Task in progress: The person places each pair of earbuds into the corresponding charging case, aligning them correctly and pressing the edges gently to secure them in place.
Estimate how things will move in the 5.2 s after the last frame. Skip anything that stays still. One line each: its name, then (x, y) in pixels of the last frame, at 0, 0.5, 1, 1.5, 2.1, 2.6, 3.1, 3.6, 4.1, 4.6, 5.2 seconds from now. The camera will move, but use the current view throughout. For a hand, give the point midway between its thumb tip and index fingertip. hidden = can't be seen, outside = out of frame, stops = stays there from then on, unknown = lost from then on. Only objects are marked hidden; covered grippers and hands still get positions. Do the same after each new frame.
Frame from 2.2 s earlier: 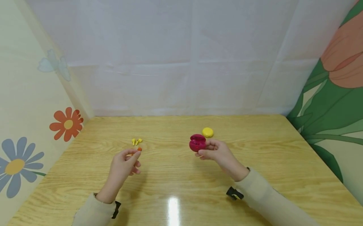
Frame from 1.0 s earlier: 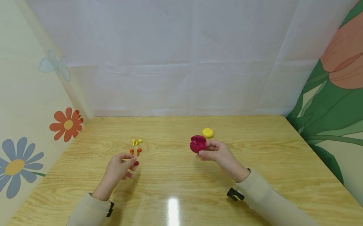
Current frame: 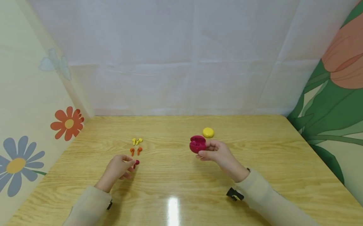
magenta earbud: (137, 163) (137, 162) (137, 162) (137, 162) (136, 159) (138, 154) (140, 151) (145, 149) (149, 147) (153, 145) (160, 145)
left hand: (136, 164) (136, 169) (136, 169) (136, 169) (137, 165) (139, 159) (142, 155) (147, 153) (151, 152) (156, 150) (163, 150)

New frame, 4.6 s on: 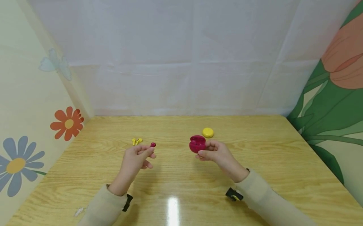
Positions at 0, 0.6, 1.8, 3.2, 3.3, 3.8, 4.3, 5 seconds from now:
magenta earbud: (153, 145) (159, 145) (175, 143) (189, 144) (190, 144) (193, 145) hidden hidden
left hand: (156, 150) (163, 150) (179, 148) (193, 146) (195, 147) (197, 150) (197, 148) (199, 147)
right hand: (202, 151) (202, 152) (198, 153) (196, 155) stops

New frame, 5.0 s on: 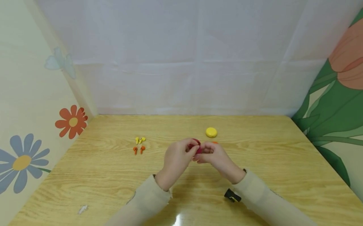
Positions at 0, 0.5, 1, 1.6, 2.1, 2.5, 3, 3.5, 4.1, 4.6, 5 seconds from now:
magenta round charging case: (196, 146) (196, 146) (196, 146) (196, 148) (197, 149) (197, 149) (197, 151) (202, 156) (211, 159) (218, 161) (225, 162)
left hand: (202, 146) (192, 142) (191, 142) (193, 144) (193, 145) (195, 147) (196, 152) (202, 157) (211, 159) (218, 162) (224, 163)
right hand: (197, 155) (200, 154) (201, 154) (201, 156) (201, 156) (201, 155) (202, 156) (208, 158) (217, 159) (225, 160) (232, 161)

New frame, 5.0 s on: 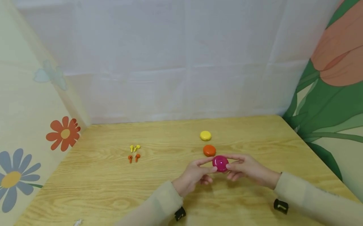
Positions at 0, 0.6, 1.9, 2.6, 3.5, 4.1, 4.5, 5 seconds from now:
magenta round charging case: (220, 164) (231, 163) (246, 161) (249, 161) (249, 163) stops
left hand: (219, 165) (230, 165) (246, 161) (250, 161) (251, 164) (246, 163) (242, 160) (229, 156)
right hand: (227, 162) (237, 162) (255, 161) (257, 161) (257, 162) (258, 161) (257, 157) (253, 152)

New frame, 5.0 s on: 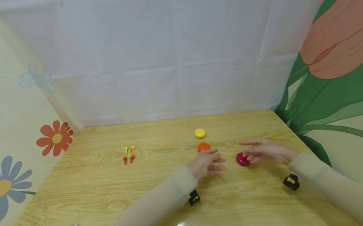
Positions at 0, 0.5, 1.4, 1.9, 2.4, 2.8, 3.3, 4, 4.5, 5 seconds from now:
left hand: (223, 153) (209, 153) (198, 149) (200, 148) (201, 148) (203, 148) (202, 147) (199, 144) (197, 143) (196, 142)
right hand: (246, 148) (236, 146) (222, 144) (215, 145) (211, 146) (211, 147) (210, 145) (207, 143) (206, 144) (204, 147)

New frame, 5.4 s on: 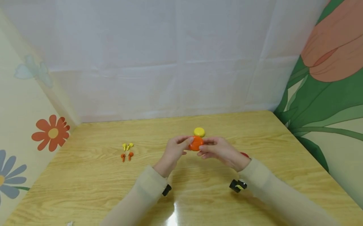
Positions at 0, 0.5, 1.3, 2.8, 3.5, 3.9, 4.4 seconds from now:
left hand: (196, 138) (200, 142) (200, 140) (172, 143) (156, 144) (149, 144) (143, 147)

